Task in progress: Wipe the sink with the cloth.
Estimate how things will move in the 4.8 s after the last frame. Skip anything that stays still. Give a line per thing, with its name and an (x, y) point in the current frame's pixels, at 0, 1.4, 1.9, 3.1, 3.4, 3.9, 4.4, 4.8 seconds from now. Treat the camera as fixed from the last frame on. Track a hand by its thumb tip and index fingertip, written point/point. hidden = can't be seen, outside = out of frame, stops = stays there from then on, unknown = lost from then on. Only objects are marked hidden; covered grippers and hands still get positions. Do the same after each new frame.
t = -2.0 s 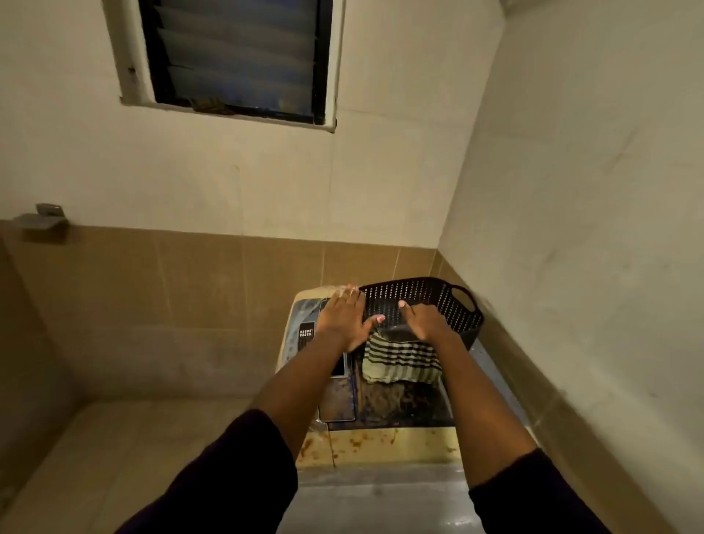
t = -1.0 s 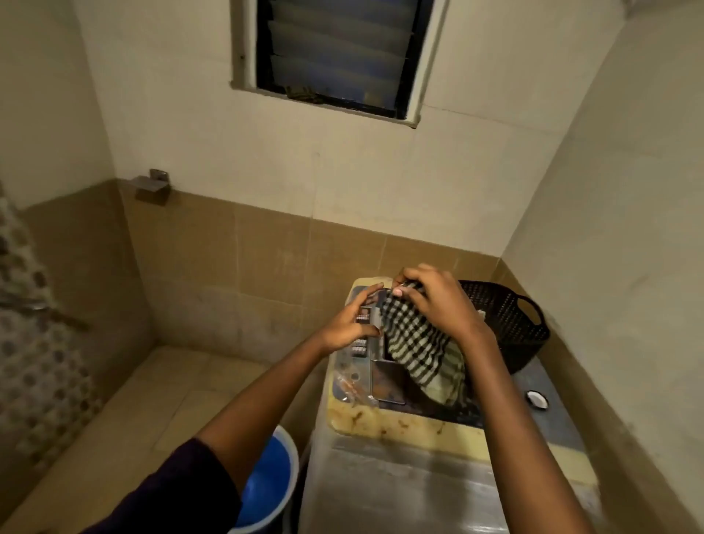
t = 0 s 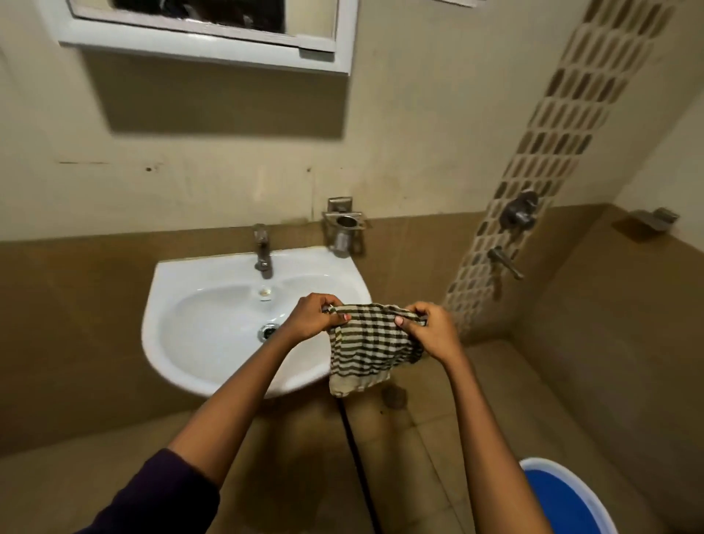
black and cream checkered cloth: (368, 344) (333, 271) (298, 273) (211, 370) (236, 378) (335, 333) (296, 289) (300, 344)
left hand: (349, 318)/(346, 318) (290, 288)/(290, 278) (255, 278)/(257, 272) (172, 302)/(163, 297) (172, 335)/(156, 317) (164, 339)/(150, 320) (168, 337)/(159, 315) (168, 336)/(159, 313)
right hand: (395, 320)/(400, 319) (330, 258)/(346, 265) (271, 283)/(281, 264) (175, 385)/(171, 357) (196, 392)/(200, 372) (322, 349)/(329, 358) (305, 304)/(287, 304) (283, 343)/(286, 346)

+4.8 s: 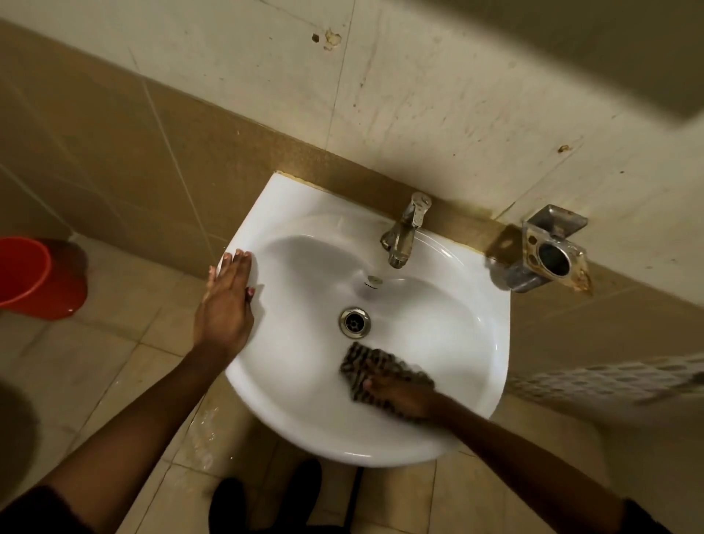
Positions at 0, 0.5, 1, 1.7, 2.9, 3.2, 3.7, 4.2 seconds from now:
black and cream checkered cloth: (382, 377) (420, 361) (289, 298) (324, 296) (423, 328) (291, 350) (467, 352) (342, 447)
left hand: (242, 286)/(243, 250) (244, 286)/(243, 253) (259, 284)/(247, 249) stops
right hand: (362, 373)/(363, 363) (391, 376)/(380, 347) (250, 315)/(257, 283) (311, 273)/(329, 268) (395, 341)/(386, 321) (277, 356)/(281, 343) (436, 361)/(425, 352) (332, 443)/(324, 432)

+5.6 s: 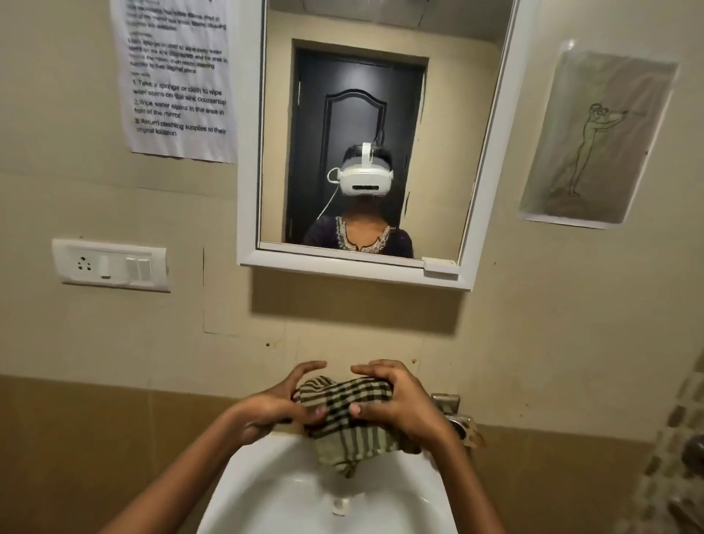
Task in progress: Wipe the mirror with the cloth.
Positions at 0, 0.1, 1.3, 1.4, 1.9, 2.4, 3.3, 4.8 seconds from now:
black and cream checkered cloth: (347, 418) (348, 424) outside outside outside outside (491, 10) (307, 46)
left hand: (326, 419)/(330, 377) (323, 428)/(339, 401) outside outside outside outside outside outside
right hand: (346, 410)/(349, 371) (352, 406)/(356, 381) outside outside outside outside outside (291, 60)/(268, 22)

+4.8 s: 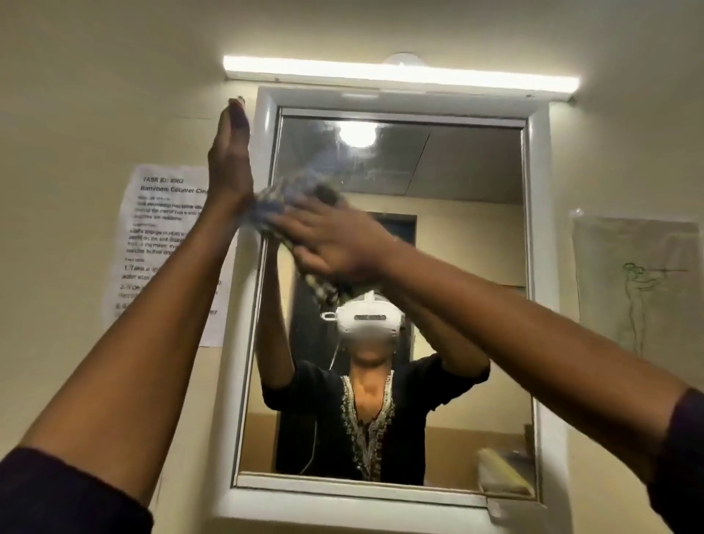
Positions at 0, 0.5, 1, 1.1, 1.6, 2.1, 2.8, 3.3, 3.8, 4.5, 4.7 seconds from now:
black and cream checkered cloth: (311, 231) (337, 214) (348, 250) (324, 284) (502, 226) (480, 264) (428, 354) (338, 362) (505, 392) (244, 441) (260, 465)
left hand: (233, 103)/(239, 101) (261, 131)/(263, 116) (300, 141)/(278, 110) (304, 141)/(281, 111) (285, 145)/(272, 115) (293, 150)/(277, 117) (303, 155)/(284, 139) (306, 152)/(286, 128) (323, 173)/(311, 152) (288, 288)/(257, 241) (286, 315)/(261, 262)
right hand: (293, 245)/(270, 213) (323, 235)/(300, 203) (327, 271)/(326, 218) (300, 312)/(289, 261) (482, 218)/(513, 174) (455, 258)/(477, 208) (399, 372)/(410, 318) (317, 379)/(308, 328) (472, 388)/(501, 338) (208, 497)/(197, 453) (274, 501)/(237, 487)

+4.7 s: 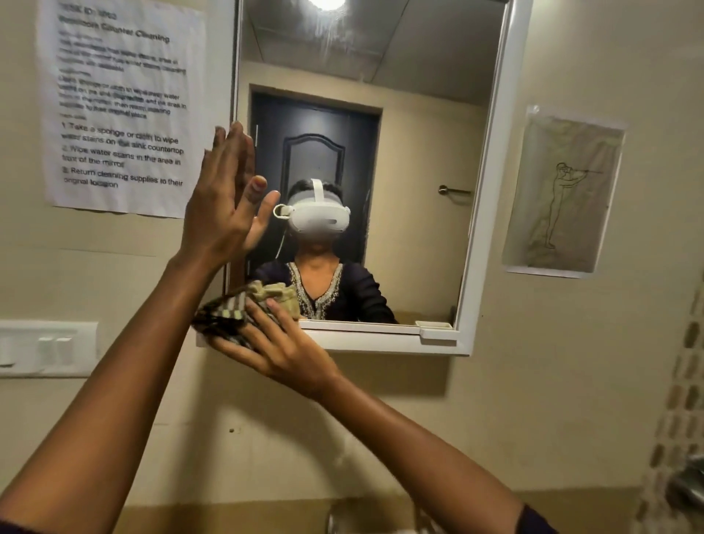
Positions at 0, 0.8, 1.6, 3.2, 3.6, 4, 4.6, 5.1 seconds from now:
black and cream checkered cloth: (244, 310) hidden (459, 357) (459, 350) (395, 342) (322, 333) (191, 316) (404, 424)
left hand: (267, 176)/(236, 124) (270, 196)/(246, 144) (278, 205)/(251, 155) (403, 324)/(397, 286) unknown

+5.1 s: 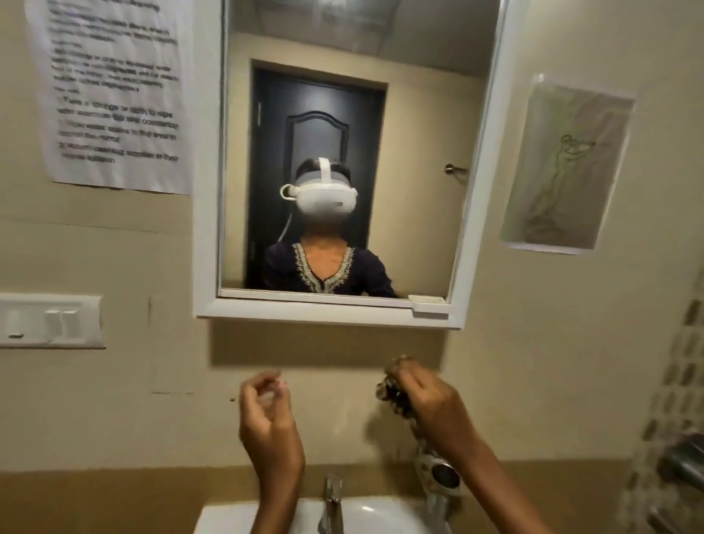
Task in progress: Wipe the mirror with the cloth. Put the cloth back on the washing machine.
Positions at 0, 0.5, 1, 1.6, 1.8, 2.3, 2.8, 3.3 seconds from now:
black and cream checkered cloth: (395, 393) (343, 475) (326, 519) outside outside hidden hidden hidden
left hand: (280, 378)/(281, 372) (353, 452)/(358, 447) (351, 477)/(337, 490) outside outside outside unknown
right hand: (402, 394)/(390, 377) (348, 495)/(354, 456) (344, 499)/(346, 513) outside/(448, 505) outside unknown

